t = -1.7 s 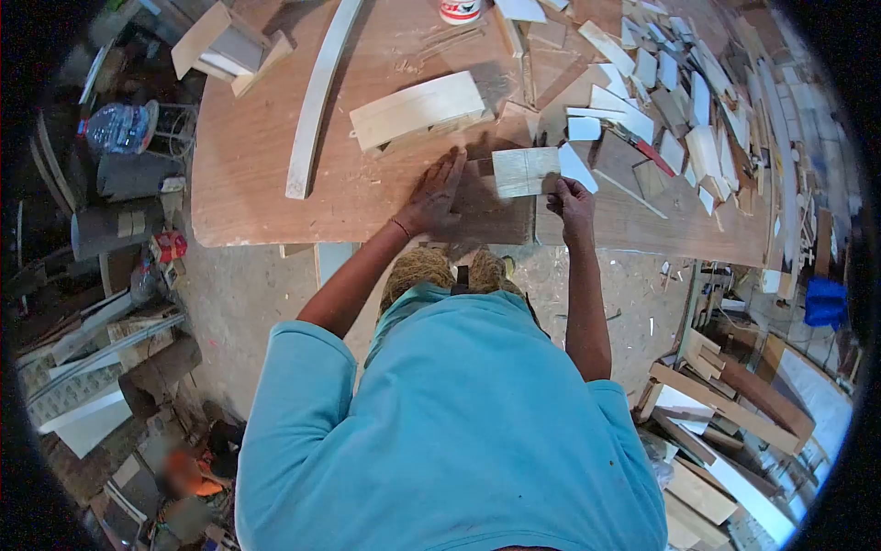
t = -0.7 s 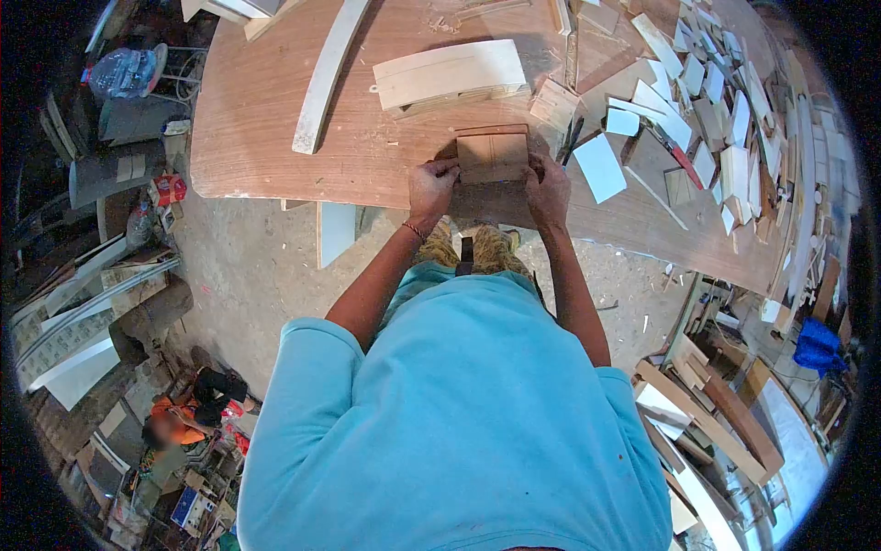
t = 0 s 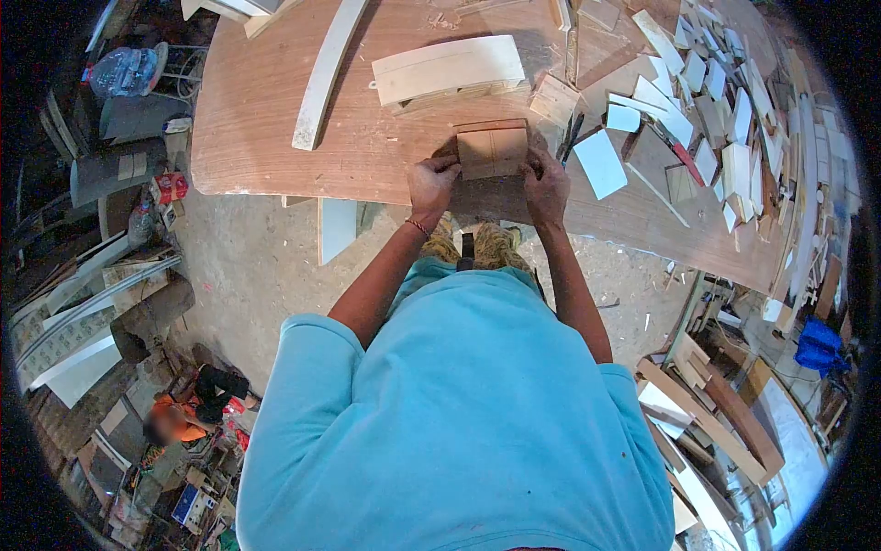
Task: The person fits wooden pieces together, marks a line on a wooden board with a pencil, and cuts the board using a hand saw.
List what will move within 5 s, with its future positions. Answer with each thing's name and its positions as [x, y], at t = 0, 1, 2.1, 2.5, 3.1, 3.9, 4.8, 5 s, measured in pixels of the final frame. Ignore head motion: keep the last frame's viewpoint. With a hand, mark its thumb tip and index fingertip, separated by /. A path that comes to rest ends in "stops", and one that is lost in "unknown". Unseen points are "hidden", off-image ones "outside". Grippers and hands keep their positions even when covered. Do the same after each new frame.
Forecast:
left hand: [459, 169]/[453, 161] [455, 161]/[450, 151] [448, 161]/[462, 151] [452, 162]/[462, 150] [452, 161]/[459, 149] [450, 161]/[459, 152] [453, 163]/[460, 154] [465, 161]/[468, 135]
right hand: [525, 164]/[532, 148] [532, 170]/[534, 158] [514, 183]/[514, 158] [514, 181]/[516, 157] [513, 175]/[520, 155] [516, 175]/[522, 147] [518, 168]/[524, 153] [512, 165]/[521, 146]

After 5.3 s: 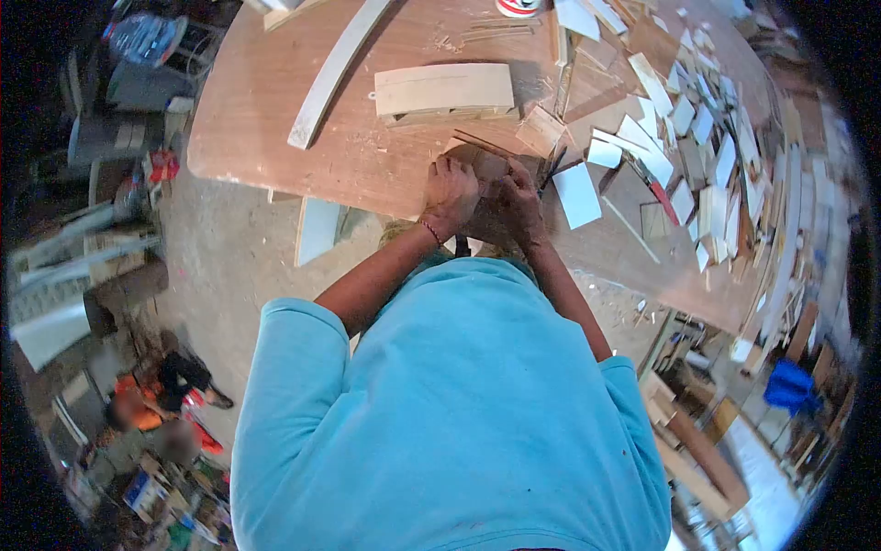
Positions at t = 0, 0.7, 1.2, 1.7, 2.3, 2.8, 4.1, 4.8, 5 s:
dark pencil: [552, 167] [546, 183] [547, 138] [494, 139] [510, 173] [506, 195] stops
left hand: [473, 181]/[461, 172] [482, 181]/[471, 165] [480, 177]/[471, 156] [479, 178]/[469, 159] [469, 170]/[466, 171] [440, 182]/[443, 177] [441, 173]/[453, 164] [457, 181]/[462, 155] [445, 179]/[466, 157]
right hand: [498, 192]/[504, 179] [561, 177]/[551, 172] [538, 149]/[530, 143] [485, 141]/[484, 136] [504, 181]/[509, 152] [507, 201]/[498, 168] [496, 202]/[499, 169] [512, 197]/[509, 168] [512, 188]/[502, 167]

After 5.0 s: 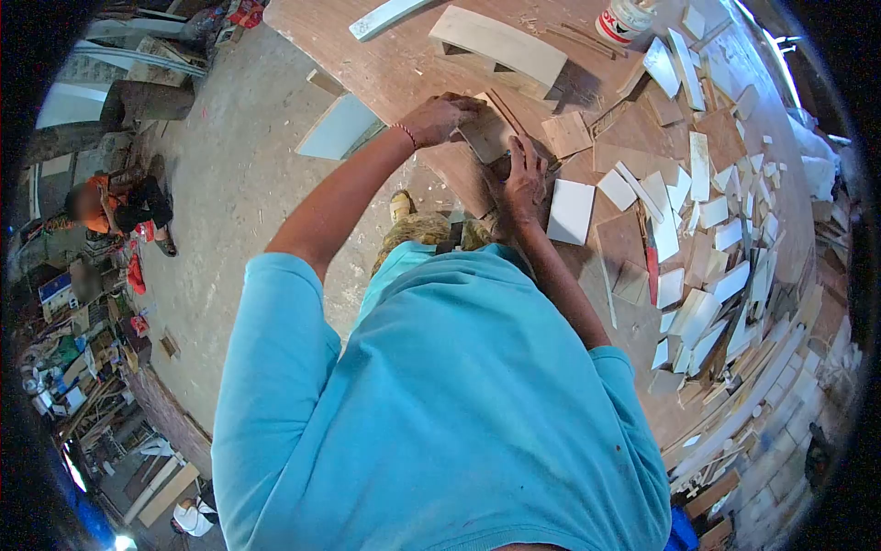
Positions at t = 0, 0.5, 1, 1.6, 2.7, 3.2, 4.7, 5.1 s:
dark pencil: [502, 167] hidden hidden hidden [521, 160] [535, 152] [500, 88] [507, 94]
left hand: [456, 121]/[486, 112] [456, 124]/[487, 119] [456, 126]/[484, 115] [463, 141]/[495, 117] [472, 155]/[484, 132] [504, 150]/[492, 128] [493, 146]/[495, 127] [500, 145]/[500, 121]
right hand: [512, 164]/[513, 139] [526, 163]/[518, 138] [521, 163]/[517, 139] [536, 160]/[525, 135] [512, 173]/[523, 138] [535, 165]/[529, 140] [493, 91]/[494, 89] [499, 92]/[501, 92]

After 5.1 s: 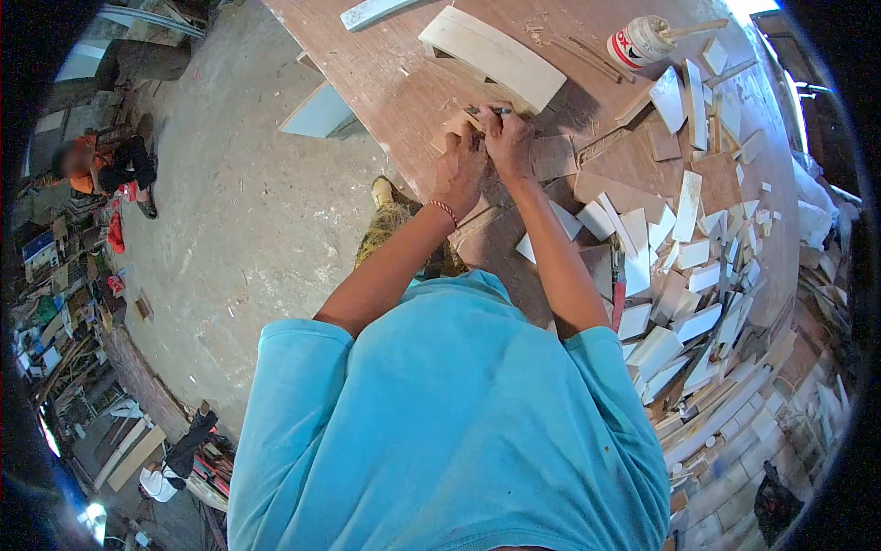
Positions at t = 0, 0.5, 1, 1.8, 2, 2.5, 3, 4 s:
dark pencil: [493, 112] [505, 120] [521, 132] [539, 150] [528, 137] [543, 156] [556, 188] [512, 210]
left hand: [477, 164]/[481, 139] [473, 160]/[477, 140] [475, 159]/[479, 140] [482, 154]/[474, 133] [482, 153]/[479, 128] [477, 155]/[472, 142] [477, 159]/[480, 150] [480, 160]/[497, 158]
right hand: [484, 109]/[488, 108] [491, 116]/[497, 117] [508, 129]/[515, 128] [527, 145]/[534, 143] [517, 137]/[526, 134] [529, 149]/[537, 147] [543, 176]/[549, 179] [509, 200]/[516, 198]

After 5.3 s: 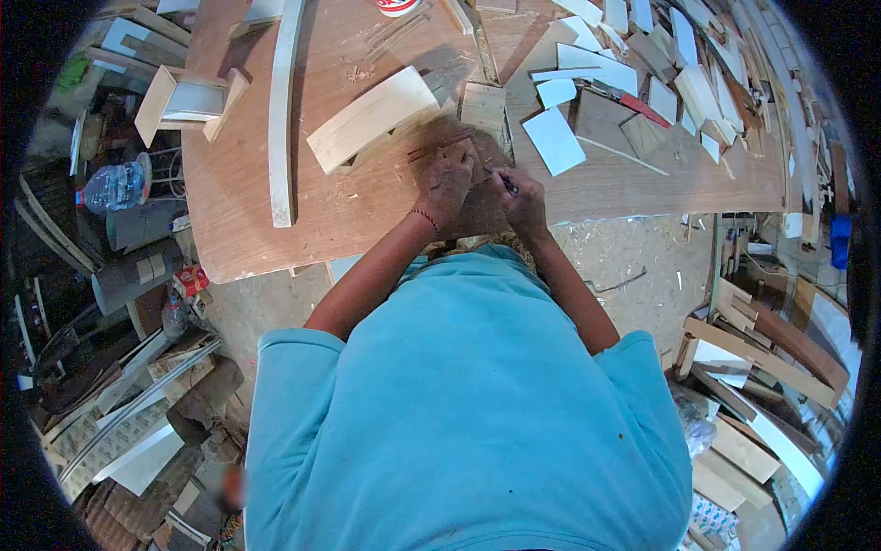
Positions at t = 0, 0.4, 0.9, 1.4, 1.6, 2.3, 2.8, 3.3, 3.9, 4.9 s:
small pale plywood rectangle with lines: [450, 168] [451, 165] [449, 167] [449, 165] [450, 165] [452, 164] [453, 163] [449, 159] [454, 154] [439, 154]
reddish-brown plywood board: [449, 157] [449, 157] [449, 157] [449, 157] [449, 157] [449, 157] [449, 157] [449, 157] [450, 162] [523, 96]
dark pencil: [505, 182] [510, 193] [497, 166] [503, 182] [495, 158] [506, 194] [512, 208] [512, 147] [500, 153] [586, 130]
left hand: [465, 167]/[467, 153] [466, 167]/[464, 157] [467, 165]/[469, 157] [464, 163]/[467, 152] [466, 165]/[466, 154] [469, 164]/[466, 154] [471, 162]/[468, 158] [457, 177]/[454, 161] [424, 174]/[411, 157] [485, 169]/[493, 164]
right hand: [496, 177]/[496, 171] [500, 188]/[501, 181] [489, 162]/[490, 156] [494, 175]/[495, 172] [485, 155]/[486, 152] [497, 189]/[497, 185] [501, 206]/[501, 199] [507, 149]/[508, 135] [483, 160]/[492, 147] [566, 128]/[579, 107]

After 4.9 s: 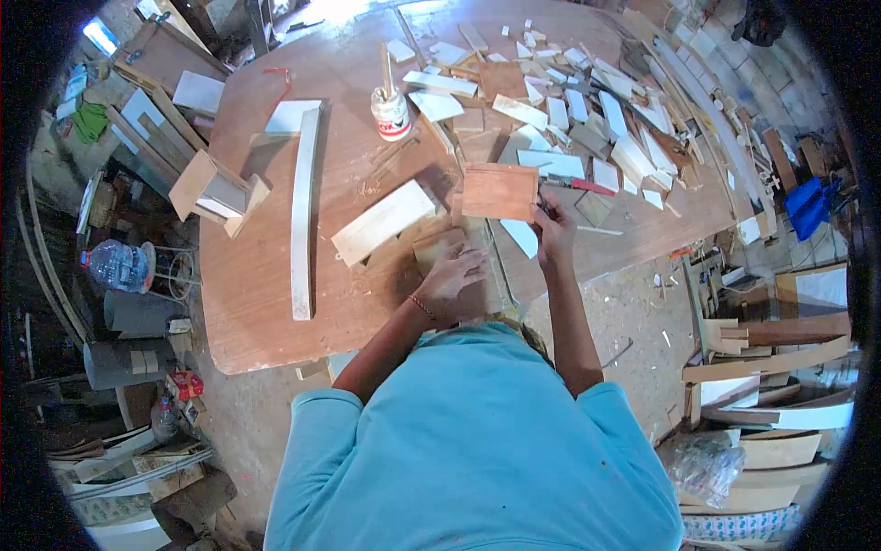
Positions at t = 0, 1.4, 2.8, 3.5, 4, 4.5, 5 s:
reddish-brown plywood board: [498, 191] [584, 181] [725, 225] [602, 198] [543, 238] [475, 300] [450, 307]
dark pencil: [546, 208] hidden hidden [471, 224] [471, 224] [471, 224] [462, 222]
small white stick: hidden hidden hidden hidden hidden [441, 334] [408, 345]
left hand: [478, 250]/[483, 247] [573, 201]/[574, 191] [720, 213]/[718, 206] [656, 86]/[645, 79] [506, 223]/[479, 225] [461, 317]/[453, 312] [438, 324]/[433, 319]
right hand: [532, 209]/[538, 191] [627, 207]/[606, 201] [737, 234]/[730, 227] [621, 203]/[619, 200] [563, 242]/[555, 234] [500, 260]/[494, 257] [463, 236]/[465, 230]

